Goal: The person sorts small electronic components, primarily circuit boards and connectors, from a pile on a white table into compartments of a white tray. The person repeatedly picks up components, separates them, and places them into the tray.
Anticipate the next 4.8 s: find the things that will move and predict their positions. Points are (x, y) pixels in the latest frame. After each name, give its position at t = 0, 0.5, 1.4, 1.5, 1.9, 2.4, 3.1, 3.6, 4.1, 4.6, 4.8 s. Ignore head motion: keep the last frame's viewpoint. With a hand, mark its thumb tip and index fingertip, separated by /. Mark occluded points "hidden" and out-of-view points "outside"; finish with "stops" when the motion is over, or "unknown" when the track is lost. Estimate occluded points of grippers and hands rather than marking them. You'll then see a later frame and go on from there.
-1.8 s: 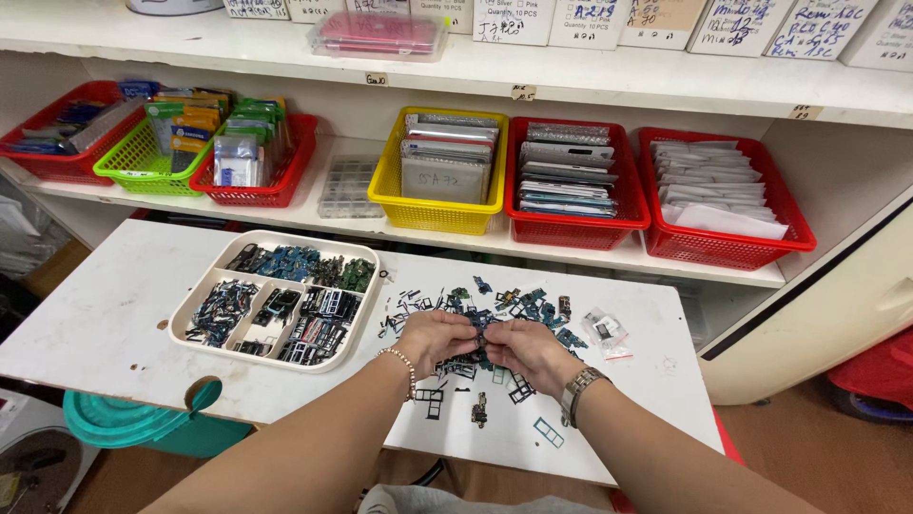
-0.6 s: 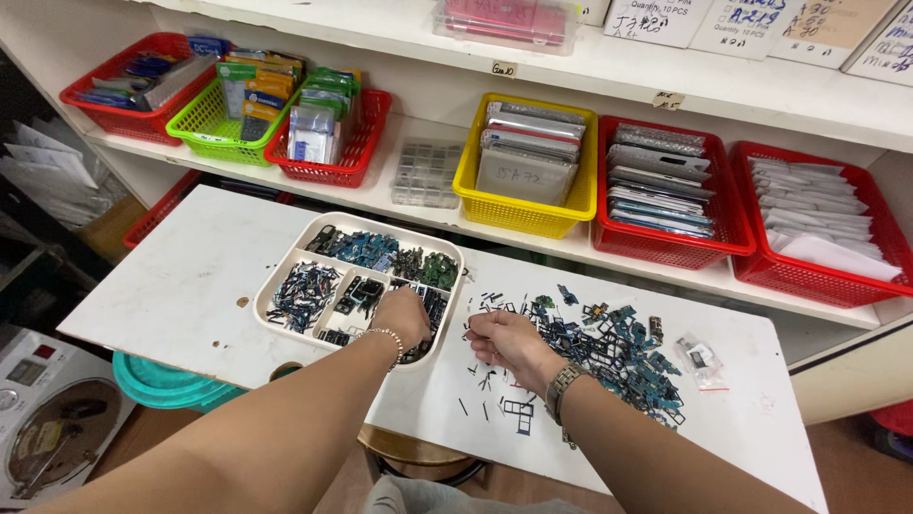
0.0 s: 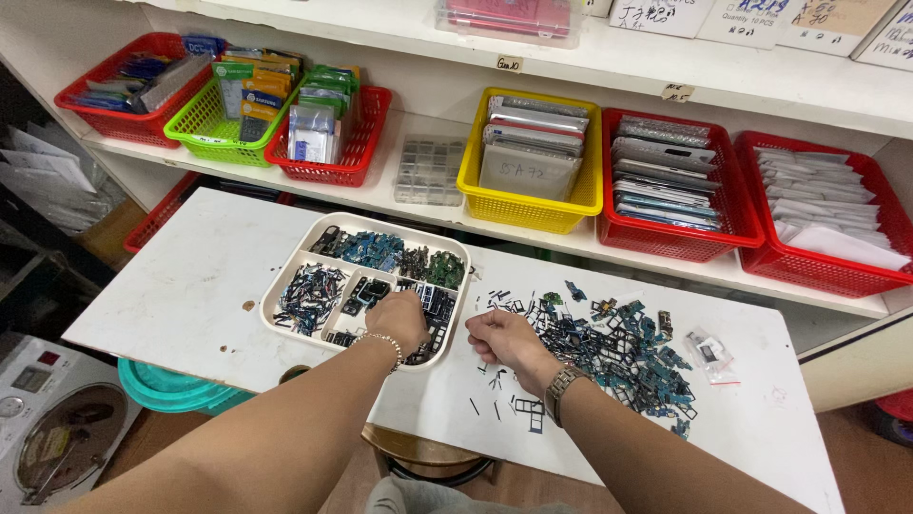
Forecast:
black SIM tray: hidden hidden hidden hidden hidden hidden (606, 361) (555, 338) (448, 326) (417, 328) (418, 331)
left hand: (426, 342)/(418, 330) (432, 338)/(413, 315) (597, 372)/(593, 365) (599, 366)/(595, 362) (605, 387)/(582, 361) (593, 373)/(583, 355) (596, 358)/(591, 352) (549, 340)/(546, 337) (452, 319)/(448, 315) (418, 327)/(411, 318) (419, 330)/(407, 317)
right hand: (470, 325)/(469, 333) (477, 324)/(475, 332) (629, 382)/(635, 373) (632, 378)/(637, 371) (650, 365)/(646, 354) (644, 372)/(634, 369) (620, 361)/(611, 361) (568, 342)/(560, 331) (473, 327)/(476, 315) (473, 326)/(473, 322) (471, 327)/(471, 322)

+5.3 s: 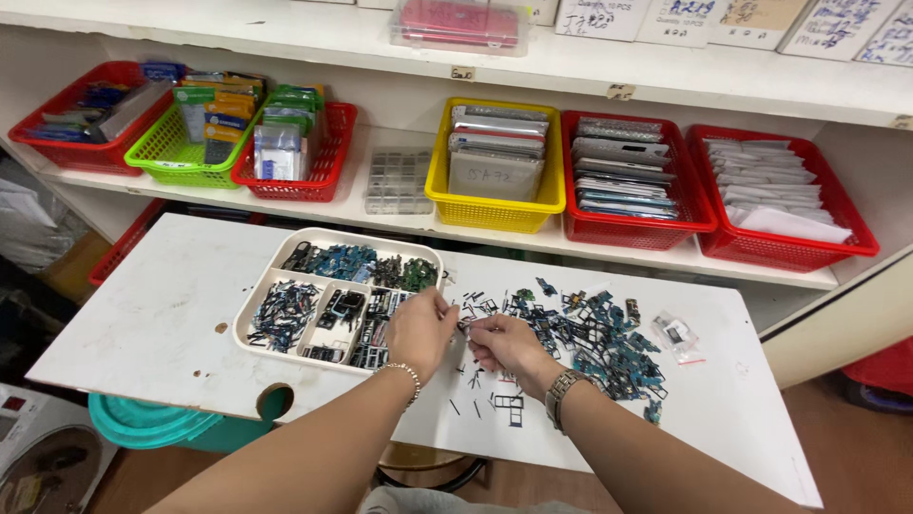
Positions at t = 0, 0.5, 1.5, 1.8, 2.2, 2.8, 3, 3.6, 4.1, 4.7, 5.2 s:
small blue circuit board: hidden hidden (547, 339) (521, 325) (467, 312) (411, 284) (403, 263) (356, 255) (354, 259) hidden hidden
small blue circuit board: hidden hidden (542, 321) (515, 317) (461, 310) (399, 278) (359, 267) (316, 257) (319, 256) hidden hidden
left hand: (457, 310)/(444, 314) (564, 367)/(560, 368) (530, 325)/(529, 316) (502, 317)/(501, 311) (456, 307)/(455, 303) (389, 273)/(394, 278) (347, 265)/(351, 267) (308, 270)/(313, 262) (314, 273)/(315, 264) (386, 273)/(388, 266) (493, 307)/(495, 302)
right hand: (473, 333)/(471, 332) (589, 370)/(596, 358) (566, 328)/(563, 325) (540, 319)/(529, 325) (481, 311)/(476, 313) (419, 269)/(416, 267) (414, 262)/(411, 259) (361, 257)/(366, 251) (363, 267)/(365, 255) (404, 268)/(402, 265) (512, 309)/(507, 299)

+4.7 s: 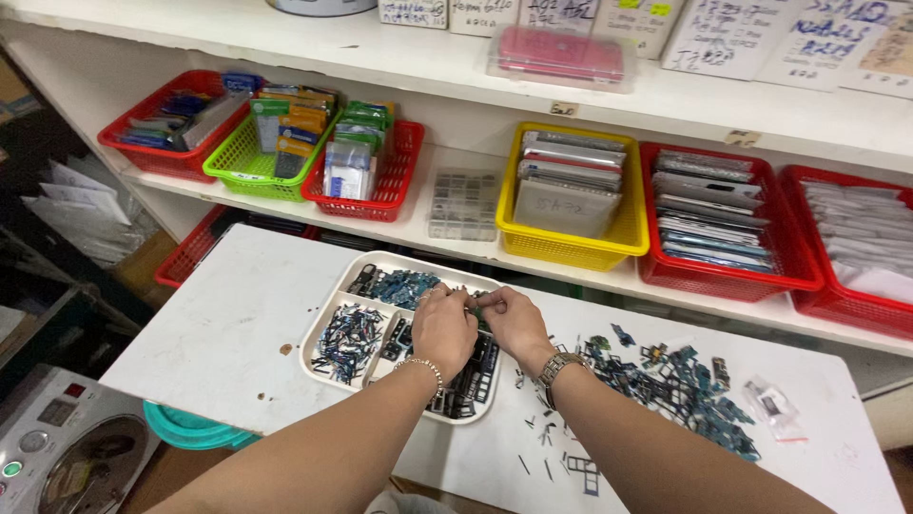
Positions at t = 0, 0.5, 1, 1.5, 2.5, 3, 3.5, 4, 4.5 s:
small dark SIM tray: hidden hidden hidden (650, 419) (587, 384) (461, 370) (433, 368) (437, 367) hidden
left hand: (468, 316)/(470, 307) (580, 363)/(581, 356) (632, 409)/(630, 409) (642, 411)/(637, 407) (571, 373)/(567, 368) (459, 368)/(456, 370) (418, 378)/(427, 370) (422, 388)/(423, 383) (481, 356)/(483, 348)
right hand: (486, 310)/(482, 306) (603, 368)/(595, 356) (671, 440)/(682, 432) (668, 425)/(668, 426) (612, 393)/(603, 387) (507, 349)/(504, 341) (446, 352)/(445, 347) (453, 362)/(443, 361) (495, 338)/(488, 334)

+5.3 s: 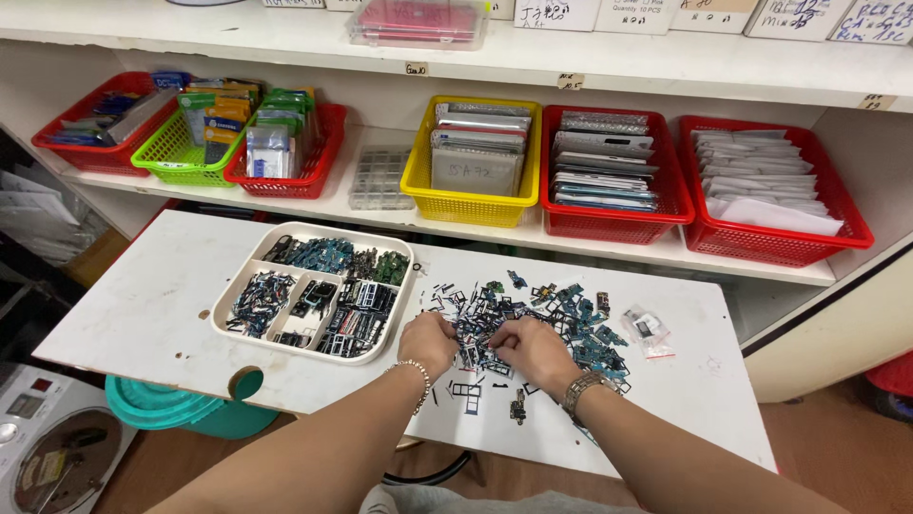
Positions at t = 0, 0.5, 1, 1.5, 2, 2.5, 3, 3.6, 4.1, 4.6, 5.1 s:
thin dark connector strip: hidden hidden hidden hidden (440, 328) (440, 331) (445, 307) (356, 291) (274, 293) (273, 276) hidden
left hand: (450, 345)/(449, 336) (432, 355)/(429, 337) (429, 345)/(425, 325) (438, 353)/(435, 327) (434, 345)/(436, 339) (435, 337)/(433, 338) (440, 307)/(443, 306) (352, 290)/(354, 289) (274, 294)/(273, 296) (272, 285)/(270, 286) (380, 279)/(381, 288)
right hand: (501, 355)/(496, 347) (472, 360)/(473, 339) (453, 345)/(458, 326) (459, 348)/(465, 332) (449, 340)/(448, 330) (451, 339)/(454, 336) (447, 305)/(451, 317) (359, 287)/(361, 292) (272, 288)/(278, 296) (276, 284)/(283, 280) (414, 270)/(422, 272)

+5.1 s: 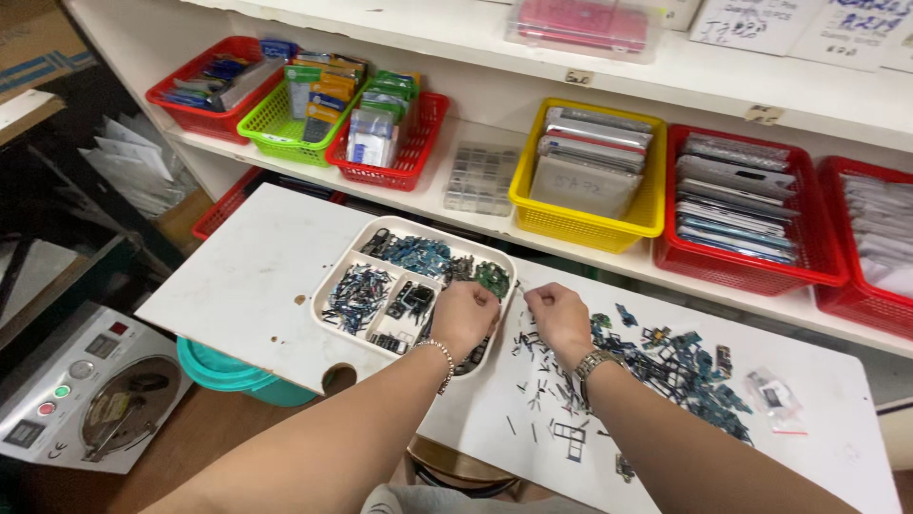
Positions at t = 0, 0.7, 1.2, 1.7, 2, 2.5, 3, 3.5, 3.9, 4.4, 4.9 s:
small black connector: hidden (535, 338) (538, 343) (547, 335) (518, 336) (407, 321) (415, 311) hidden hidden hidden hidden
black and silver SIM tray: hidden hidden hidden hidden hidden hidden hidden hidden hidden (597, 396) (584, 375)
left hand: (495, 301)/(494, 309) (515, 350)/(516, 336) (527, 355)/(523, 341) (543, 338)/(542, 341) (514, 341)/(514, 342) (366, 340)/(377, 321) (393, 320)/(405, 311) (517, 329)/(523, 326) (559, 378)/(555, 359) (556, 385)/(558, 372) (574, 380)/(576, 381)
right hand: (529, 294)/(534, 296) (558, 344)/(546, 330) (555, 352)/(555, 340) (555, 350)/(555, 337) (531, 340)/(531, 335) (414, 329)/(417, 323) (418, 315)/(427, 314) (544, 332)/(548, 334) (624, 380)/(620, 365) (596, 415)/(603, 390) (597, 369)/(597, 375)

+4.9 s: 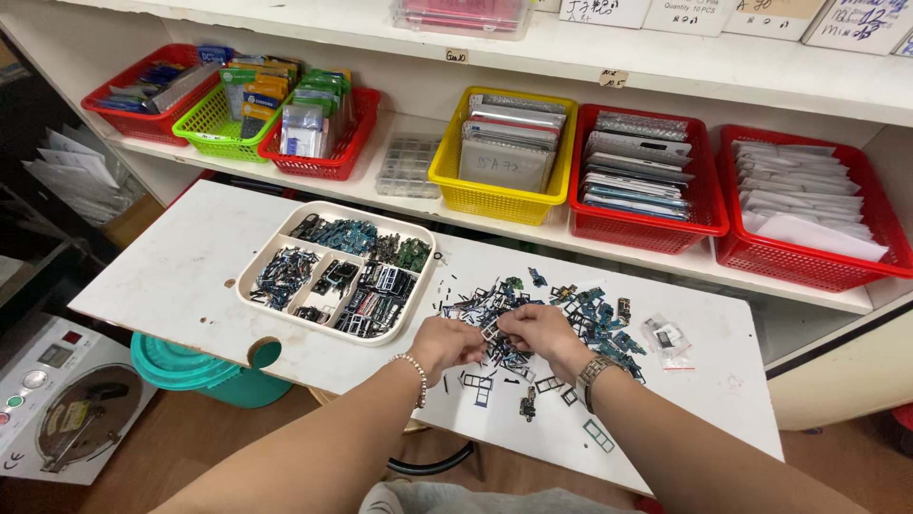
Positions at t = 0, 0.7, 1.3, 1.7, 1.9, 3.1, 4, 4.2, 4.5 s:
black and silver SIM tray: (491, 331) (370, 305) (365, 311) (360, 308) (369, 303) hidden hidden hidden hidden
dark blue SIM tray frame: (476, 381) (476, 381) (476, 381) (476, 381) (476, 381) (479, 372) (386, 315) (385, 312) hidden
left hand: (482, 337)/(486, 338) (364, 308)/(368, 305) (346, 327)/(369, 312) (339, 323)/(355, 305) (351, 309)/(359, 296) (466, 378)/(464, 369) (384, 309)/(379, 304) (382, 310)/(377, 305) (406, 294)/(402, 292)
right hand: (499, 324)/(502, 330) (414, 299)/(417, 301) (385, 319)/(388, 318) (387, 315)/(383, 316) (408, 296)/(403, 296) (486, 385)/(494, 378) (409, 313)/(403, 309) (398, 309)/(391, 304) (435, 295)/(436, 291)

